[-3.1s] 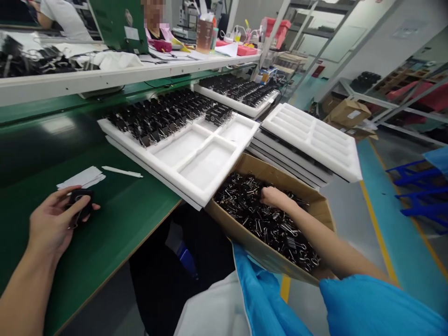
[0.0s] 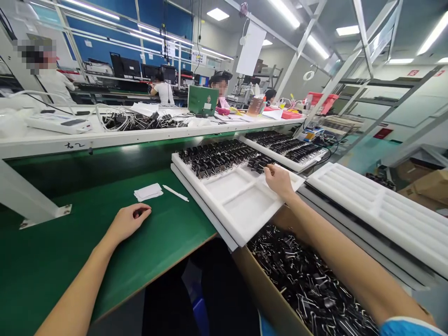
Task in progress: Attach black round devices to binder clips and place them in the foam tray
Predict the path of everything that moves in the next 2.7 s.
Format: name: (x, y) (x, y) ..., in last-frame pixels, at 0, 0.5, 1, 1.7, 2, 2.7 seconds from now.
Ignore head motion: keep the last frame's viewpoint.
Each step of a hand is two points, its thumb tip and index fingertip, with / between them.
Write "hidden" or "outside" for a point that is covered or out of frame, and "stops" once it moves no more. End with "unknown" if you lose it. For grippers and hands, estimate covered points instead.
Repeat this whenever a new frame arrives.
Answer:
left hand: (151, 210)/(151, 210) (150, 210)/(151, 210) (150, 219)/(153, 219) stops

